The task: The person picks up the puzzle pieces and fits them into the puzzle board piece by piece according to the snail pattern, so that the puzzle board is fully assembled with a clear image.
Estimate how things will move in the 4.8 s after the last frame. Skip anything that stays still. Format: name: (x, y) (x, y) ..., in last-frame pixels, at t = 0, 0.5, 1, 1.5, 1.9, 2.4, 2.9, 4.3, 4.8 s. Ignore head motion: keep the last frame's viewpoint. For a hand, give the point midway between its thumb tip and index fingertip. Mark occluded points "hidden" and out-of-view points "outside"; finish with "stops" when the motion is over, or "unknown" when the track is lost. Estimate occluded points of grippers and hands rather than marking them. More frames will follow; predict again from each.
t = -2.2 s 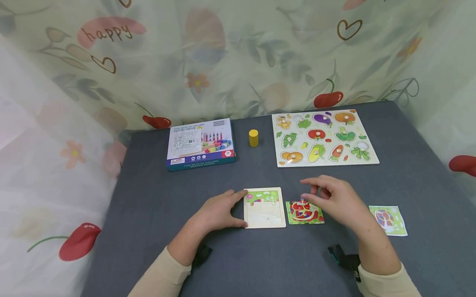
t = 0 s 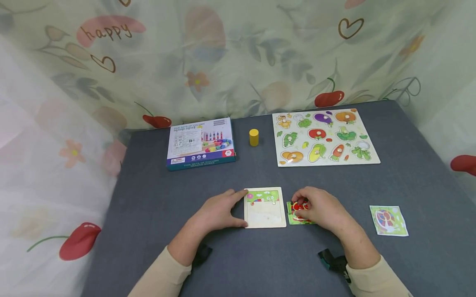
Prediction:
green-edged puzzle piece with red shell patch: (295, 206) (295, 205) (305, 197) (312, 187) (312, 179) (297, 180) (275, 190) (255, 205) (255, 207)
right hand: (292, 206) (293, 205) (302, 197) (311, 188) (313, 181) (299, 183) (276, 190) (255, 204) (254, 206)

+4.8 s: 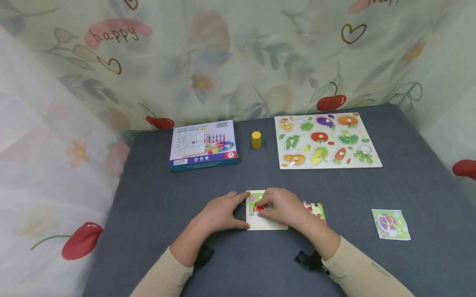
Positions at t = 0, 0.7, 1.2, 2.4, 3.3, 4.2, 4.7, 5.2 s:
right hand: (256, 208) (255, 208) (253, 206) (284, 186) (314, 176) (310, 193) (302, 205) (302, 206)

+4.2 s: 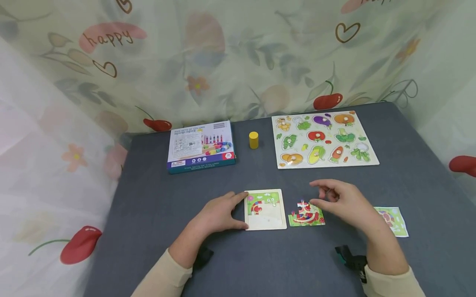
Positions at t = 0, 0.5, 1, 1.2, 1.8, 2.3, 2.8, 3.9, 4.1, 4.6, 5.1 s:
red and yellow shell-center puzzle piece: (305, 208) (305, 208) (305, 207) (305, 207) (306, 207) (309, 208) (309, 208) (310, 204) (309, 209) (308, 208) (309, 198)
puzzle piece with curved lower shell pattern: (306, 220) (306, 220) (306, 220) (306, 220) (306, 220) (305, 218) (305, 218) (304, 202) stops
right hand: (307, 193) (301, 204) (300, 205) (300, 205) (301, 207) (305, 210) (304, 210) (306, 204) (305, 208) (300, 208) (301, 192)

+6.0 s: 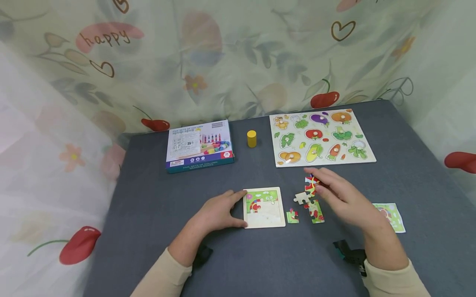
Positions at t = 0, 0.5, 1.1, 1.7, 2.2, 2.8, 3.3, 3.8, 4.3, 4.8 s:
red and yellow shell-center puzzle piece: (312, 186) (316, 179) (305, 187) (289, 186) (274, 194) (267, 201) (263, 206) stops
right hand: (306, 179) (308, 177) (298, 188) (281, 187) (267, 193) (262, 200) (259, 204) stops

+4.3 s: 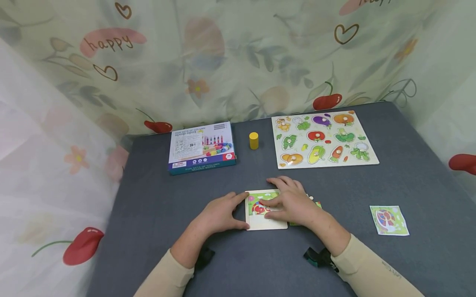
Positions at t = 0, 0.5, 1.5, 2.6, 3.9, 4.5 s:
puzzle piece with curved lower shell pattern: (309, 197) (309, 197) (309, 197) (302, 192) (306, 219) (306, 219)
right hand: (261, 206) (261, 205) (290, 186) (302, 191) (311, 206) (313, 206)

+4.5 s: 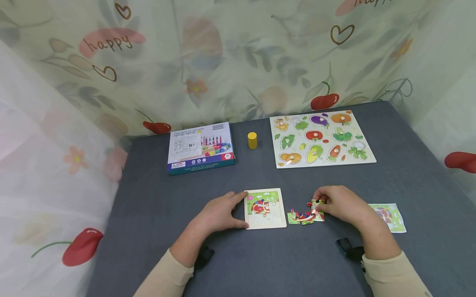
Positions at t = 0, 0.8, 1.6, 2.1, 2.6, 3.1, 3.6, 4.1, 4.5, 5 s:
green puzzle piece with red tab: (317, 205) (319, 202) (324, 194) (333, 173) (326, 173) (310, 177) (287, 185) (276, 196) (275, 204) (275, 206)
right hand: (312, 204) (313, 202) (319, 193) (331, 175) (327, 170) (312, 175) (289, 184) (279, 194) (276, 202) (275, 204)

